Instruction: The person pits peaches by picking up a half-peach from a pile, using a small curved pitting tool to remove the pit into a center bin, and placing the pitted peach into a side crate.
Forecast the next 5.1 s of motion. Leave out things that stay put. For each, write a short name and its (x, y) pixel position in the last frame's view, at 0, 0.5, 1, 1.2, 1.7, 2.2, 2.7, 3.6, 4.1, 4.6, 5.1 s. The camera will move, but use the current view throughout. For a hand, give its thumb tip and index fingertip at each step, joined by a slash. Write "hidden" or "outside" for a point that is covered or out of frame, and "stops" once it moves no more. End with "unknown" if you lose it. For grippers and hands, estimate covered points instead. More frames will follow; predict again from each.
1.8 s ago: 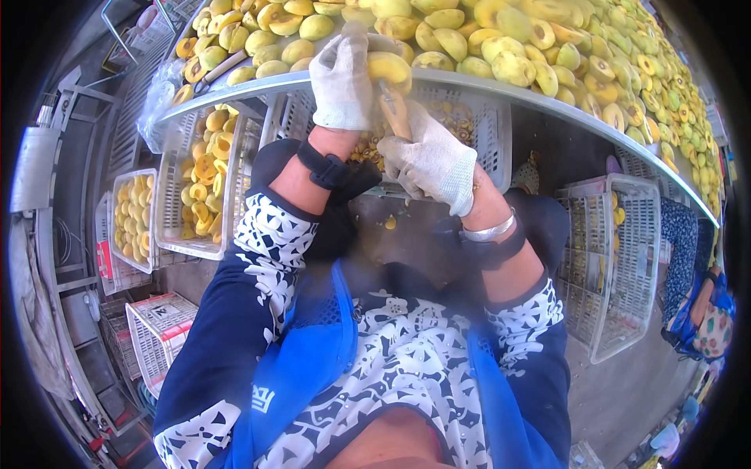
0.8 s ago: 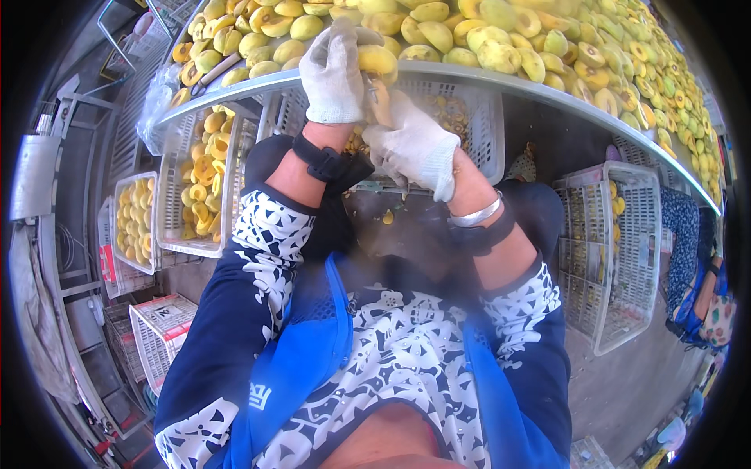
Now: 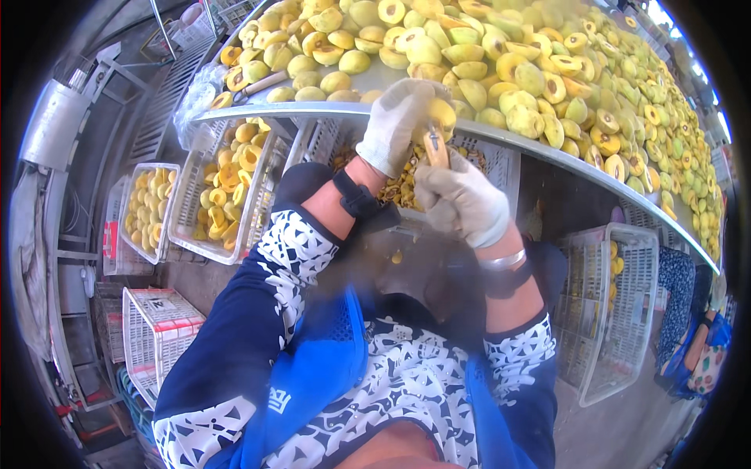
wooden-handled pitting tool: (435, 150) (426, 149) (424, 150) (423, 148) (429, 129) (414, 158) (399, 158) (449, 155) (432, 144) (434, 148) (435, 142)
yellow peach half: (439, 116) (433, 113) (441, 118) (442, 119) (412, 113) (233, 164) (227, 167) hidden hidden hidden hidden
small yellow peach pit piece: hidden hidden hidden hidden hidden (406, 140) (381, 134) (411, 123) hidden hidden hidden
left hand: (423, 86)/(440, 95) (419, 85)/(430, 92) (425, 84)/(435, 92) (423, 83)/(433, 92) (392, 82)/(393, 83) (219, 138)/(236, 134) (326, 132)/(339, 119) (407, 133)/(427, 108) (323, 64)/(321, 49) (329, 52)/(331, 47) (321, 66)/(319, 43)
right hand: (419, 174)/(422, 165) (407, 170)/(412, 154) (412, 171)/(417, 153) (415, 165)/(428, 146) (426, 153)/(437, 140) (408, 183)/(420, 155) (399, 171)/(388, 166) (473, 154)/(428, 173) (432, 151)/(414, 158) (429, 158)/(416, 162) (430, 157)/(416, 159)

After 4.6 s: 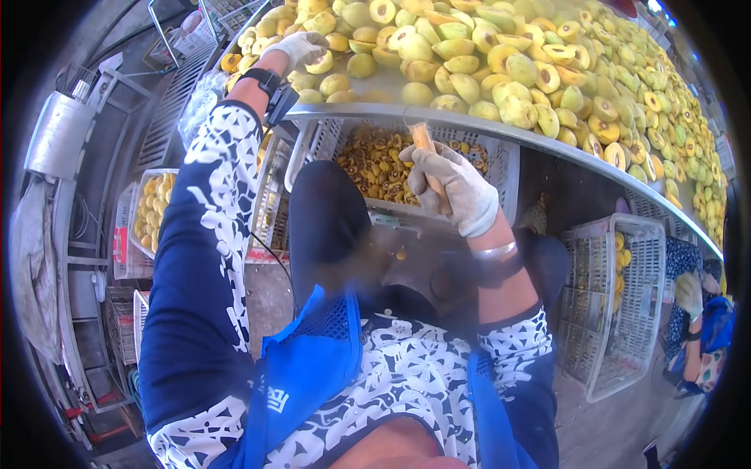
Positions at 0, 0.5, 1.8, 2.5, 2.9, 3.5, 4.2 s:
wooden-handled pitting tool: (424, 144) (423, 138) (422, 150) (424, 158) (424, 147) (419, 165) (404, 184)
yellow peach half: hidden (318, 64) (419, 121) (405, 116) (415, 120) (412, 134) (409, 161)
left hand: (325, 56)/(328, 51) (319, 70)/(317, 47) (388, 88)/(416, 95) (370, 84)/(394, 90) (385, 94)/(404, 96) (394, 101)/(405, 105) (412, 132)/(416, 151)
right hand: (419, 155)/(408, 159) (418, 153)/(406, 156) (416, 174)/(430, 157) (418, 179)/(428, 160) (419, 168)/(436, 151) (411, 186)/(421, 170) (392, 215)/(395, 212)

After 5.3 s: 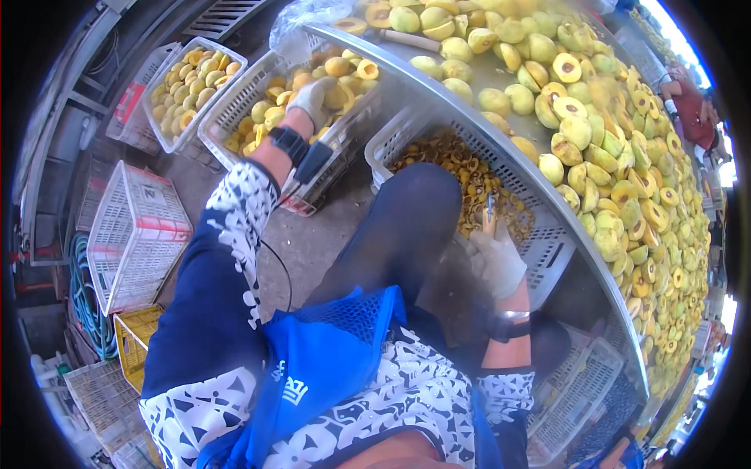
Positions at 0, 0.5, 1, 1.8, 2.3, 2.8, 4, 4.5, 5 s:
wooden-handled pitting tool: (489, 220) (491, 226) (486, 229) (487, 233) (492, 235) (485, 237) (535, 230) (543, 223) (574, 233)
yellow peach half: hidden hidden hidden hidden hidden hidden (534, 125) (542, 133) (594, 210)
left hand: (335, 79)/(336, 77) (341, 122)/(348, 118) (340, 66)/(338, 54) (302, 92)/(306, 78) (279, 159)/(286, 149) (430, 102)/(443, 95) (528, 120)/(524, 108) (539, 139)/(543, 125) (602, 211)/(604, 197)
right hand: (477, 235)/(481, 221) (474, 243)/(478, 229) (477, 241)/(480, 237) (476, 246)/(478, 236) (480, 243)/(482, 232) (474, 250)/(476, 249) (517, 247)/(523, 238) (526, 239)/(525, 230) (560, 237)/(567, 235)

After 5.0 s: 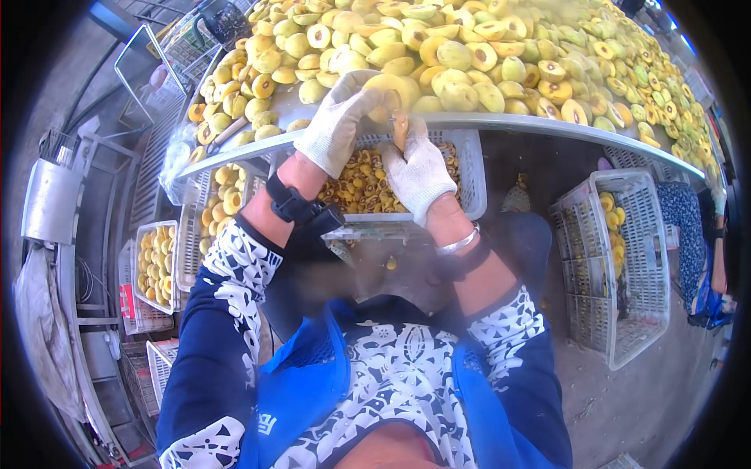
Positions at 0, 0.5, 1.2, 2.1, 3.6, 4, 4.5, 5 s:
wooden-handled pitting tool: (400, 129) (393, 139) (377, 165) (389, 173) (424, 138) (423, 138) (440, 133) (430, 139)
yellow peach half: (386, 96) (387, 107) (371, 111) hidden hidden hidden hidden hidden
left hand: (377, 90)/(382, 78) (356, 76)/(384, 87) (342, 78)/(370, 93) (361, 102)/(371, 88) (369, 82)/(401, 83) (373, 86)/(393, 81) (401, 94)/(410, 87) (388, 90)/(402, 89)
right hand: (384, 146)/(401, 137) (389, 164)/(401, 147) (372, 196)/(371, 181) (394, 194)/(386, 181) (410, 153)/(425, 136) (412, 155)/(424, 135) (424, 147)/(439, 132) (418, 157)/(432, 145)

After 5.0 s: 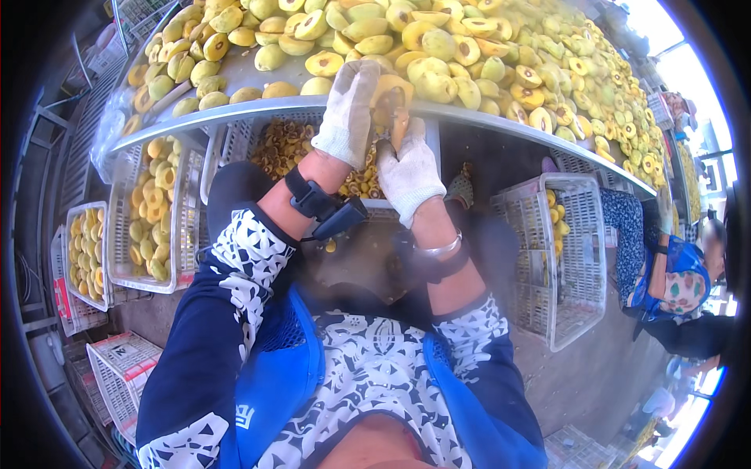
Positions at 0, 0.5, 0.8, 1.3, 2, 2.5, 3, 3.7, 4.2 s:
wooden-handled pitting tool: (399, 127) (383, 137) (374, 147) (367, 158) (363, 163) (372, 167) (363, 155) (398, 127) (365, 138)
yellow peach half: (392, 95) (384, 100) (379, 110) (373, 132) (252, 105) hidden hidden hidden hidden
yellow peach half: hidden hidden hidden hidden hidden hidden (340, 62) (368, 125) (360, 116)
left hand: (368, 70)/(381, 70) (364, 66)/(381, 76) (365, 75)/(379, 81) (376, 95)/(390, 111) (221, 67)/(250, 78) (271, 74)/(274, 61) (327, 80)/(332, 60) (348, 90)/(371, 91) (332, 84)/(363, 87)
right hand: (384, 144)/(399, 133) (371, 153)/(380, 129) (356, 168)/(358, 147) (357, 190)/(357, 184) (359, 188)/(363, 162) (373, 187)/(372, 147) (368, 180)/(369, 144) (374, 141)/(381, 128) (359, 165)/(373, 149)

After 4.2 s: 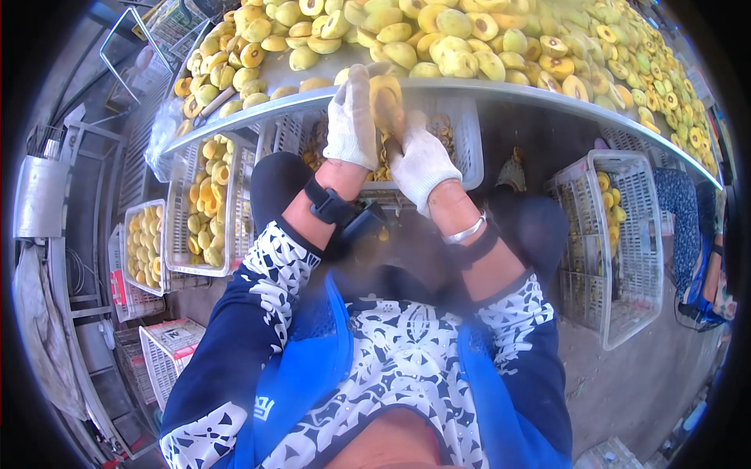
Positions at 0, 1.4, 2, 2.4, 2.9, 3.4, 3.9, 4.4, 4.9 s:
wooden-handled pitting tool: (395, 120) (395, 144) (405, 144) (407, 145) (408, 135) (451, 101) (454, 103) (403, 131) (395, 141)
yellow peach half: (385, 98) (279, 104) hidden hidden hidden hidden hidden hidden hidden
yellow peach half: hidden hidden hidden hidden (359, 33) (421, 106) (401, 118) (386, 106) (386, 111)
left hand: (352, 71)/(385, 72) (233, 76)/(265, 82) (359, 28)/(360, 14) (394, 45)/(390, 33) (353, 46)/(360, 38) (395, 138)/(414, 134) (381, 94)/(399, 93) (363, 87)/(367, 81) (353, 89)/(369, 87)
right hand: (392, 145)/(405, 130) (381, 173)/(384, 163) (394, 167)/(390, 151) (396, 165)/(397, 153) (395, 156)/(397, 147) (438, 105)/(428, 105) (425, 112)/(435, 108) (397, 154)/(410, 139) (390, 165)/(401, 146)

